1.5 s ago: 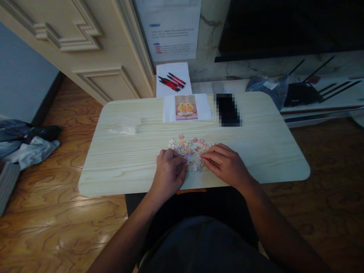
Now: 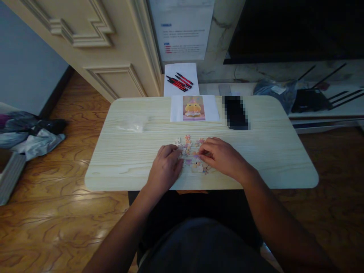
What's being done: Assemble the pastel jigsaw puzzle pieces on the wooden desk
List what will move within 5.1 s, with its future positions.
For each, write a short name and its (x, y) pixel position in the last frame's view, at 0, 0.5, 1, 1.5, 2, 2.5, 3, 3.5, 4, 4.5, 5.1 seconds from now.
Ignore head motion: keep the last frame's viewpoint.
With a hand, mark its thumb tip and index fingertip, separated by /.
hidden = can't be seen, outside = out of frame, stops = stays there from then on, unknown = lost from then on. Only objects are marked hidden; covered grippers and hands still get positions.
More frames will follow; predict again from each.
pastel jigsaw puzzle pieces: (192, 155) (190, 155) (191, 155) (193, 155) (190, 155) (185, 156) (188, 155) (189, 156) (191, 156) (197, 155) (193, 156)
left hand: (180, 158)/(183, 154) (177, 155)/(182, 155) (179, 155)/(181, 158) (187, 161)/(191, 162) (177, 157)/(178, 154) (179, 157)/(179, 159) (179, 156)/(179, 157) (174, 151)/(177, 152) (174, 150)/(177, 152) (188, 153)/(192, 142) (185, 166)/(190, 146)
right hand: (200, 156)/(202, 158) (197, 159)/(197, 158) (198, 154)/(197, 156) (200, 156)/(197, 157) (197, 152)/(196, 155) (188, 153)/(187, 152) (191, 150)/(190, 153) (195, 149)/(195, 153) (198, 145)/(199, 149) (202, 140)/(204, 143) (201, 156)/(193, 146)

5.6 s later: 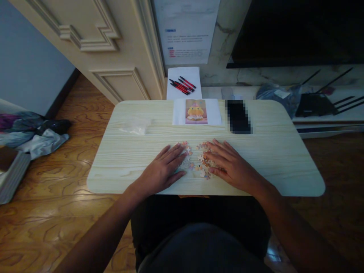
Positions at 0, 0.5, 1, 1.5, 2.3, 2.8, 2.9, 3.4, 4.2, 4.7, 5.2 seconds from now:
pastel jigsaw puzzle pieces: (195, 159) (194, 160) (192, 160) (193, 164) (196, 160) (196, 159) (196, 159) (195, 159) (196, 160) (197, 160) (188, 163)
left hand: (183, 172)/(190, 155) (184, 169)/(188, 162) (181, 158)/(185, 156) (184, 151)/(190, 147) (185, 147)/(189, 149) (184, 153)/(184, 156) (184, 153)/(185, 157) (182, 158)/(184, 157) (182, 156)/(182, 162) (178, 154)/(181, 155) (176, 156)/(183, 152)
right hand: (209, 167)/(202, 155) (202, 161)/(199, 162) (197, 157)/(196, 157) (190, 154)/(191, 153) (203, 150)/(203, 152) (206, 157)/(206, 156) (206, 158)/(206, 157) (205, 158)/(205, 158) (206, 158)/(206, 160) (211, 154)/(209, 155) (189, 162)/(184, 161)

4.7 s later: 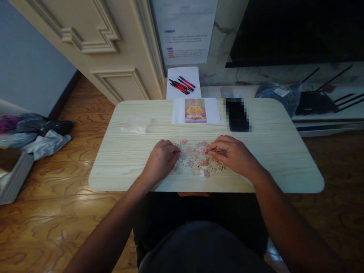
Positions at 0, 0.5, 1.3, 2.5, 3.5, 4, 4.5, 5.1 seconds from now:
pastel jigsaw puzzle pieces: (197, 158) (187, 161) (183, 161) (180, 159) (190, 160) stops
left hand: (178, 152)/(181, 154) (176, 154)/(183, 151) (173, 153)/(177, 152) (169, 156)/(170, 153) (168, 153)/(171, 152) (167, 149)/(170, 150) (164, 149)/(167, 148) (166, 145)/(171, 144)
right hand: (210, 152)/(208, 153) (189, 160)/(183, 159) (185, 156)/(184, 153) (185, 158)/(183, 162) (187, 150)/(184, 151) (189, 144)/(185, 146) (179, 142)/(178, 141) (183, 142)/(178, 145)

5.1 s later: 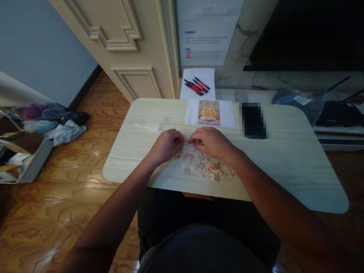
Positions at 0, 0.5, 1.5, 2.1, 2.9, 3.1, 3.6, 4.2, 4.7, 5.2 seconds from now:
pastel jigsaw puzzle pieces: (201, 161) (200, 161) (195, 155) (197, 156) (195, 158) (193, 159) (198, 159) (204, 157) stops
left hand: (177, 145)/(182, 144) (176, 148)/(182, 146) (183, 165)/(184, 167) (178, 162)/(179, 164) (185, 157)/(188, 161) (179, 158)/(180, 162) (176, 162)/(179, 162) (183, 161)/(183, 164) stops
right hand: (195, 143)/(189, 145) (198, 149)/(194, 150) (196, 168)/(195, 167) (201, 169)/(202, 173) (196, 163)/(197, 168) (197, 162)/(198, 165) (210, 171)/(208, 171) (214, 180)/(214, 174) (214, 172)/(214, 176) (216, 170)/(215, 174)

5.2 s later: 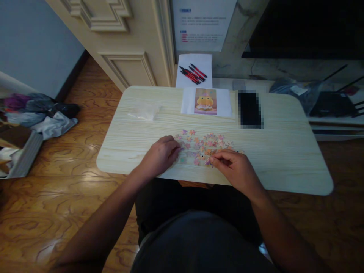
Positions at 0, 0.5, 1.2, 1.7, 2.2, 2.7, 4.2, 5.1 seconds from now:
left hand: (179, 149)/(178, 155) (178, 149)/(179, 153) (185, 150)/(187, 151) (199, 157)/(207, 153) (199, 160)/(206, 154) (205, 161)/(207, 159) (213, 161)/(214, 158) (212, 158)/(210, 162)
right hand: (212, 158)/(210, 163) (217, 157)/(215, 159) (213, 157)/(213, 161) (225, 158)/(223, 159) (218, 162)/(218, 162) (217, 161)/(215, 163) (238, 148)/(238, 151) (247, 148)/(243, 149)

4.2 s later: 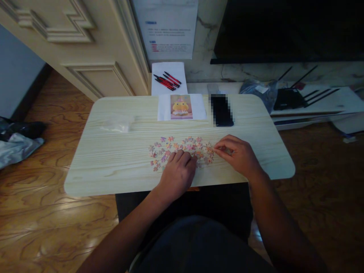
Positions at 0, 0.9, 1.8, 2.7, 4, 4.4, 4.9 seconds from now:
left hand: (194, 164)/(195, 161) (193, 161)/(192, 166) (188, 158)/(190, 160) (194, 161)/(191, 166) (188, 176)/(190, 171) (184, 176)/(188, 170) (176, 172)/(180, 166)
right hand: (215, 148)/(215, 151) (223, 147)/(220, 148) (207, 145)/(207, 144) (214, 145)/(211, 146) (212, 148)/(209, 151) (215, 150)/(216, 155) (216, 149)/(216, 152)

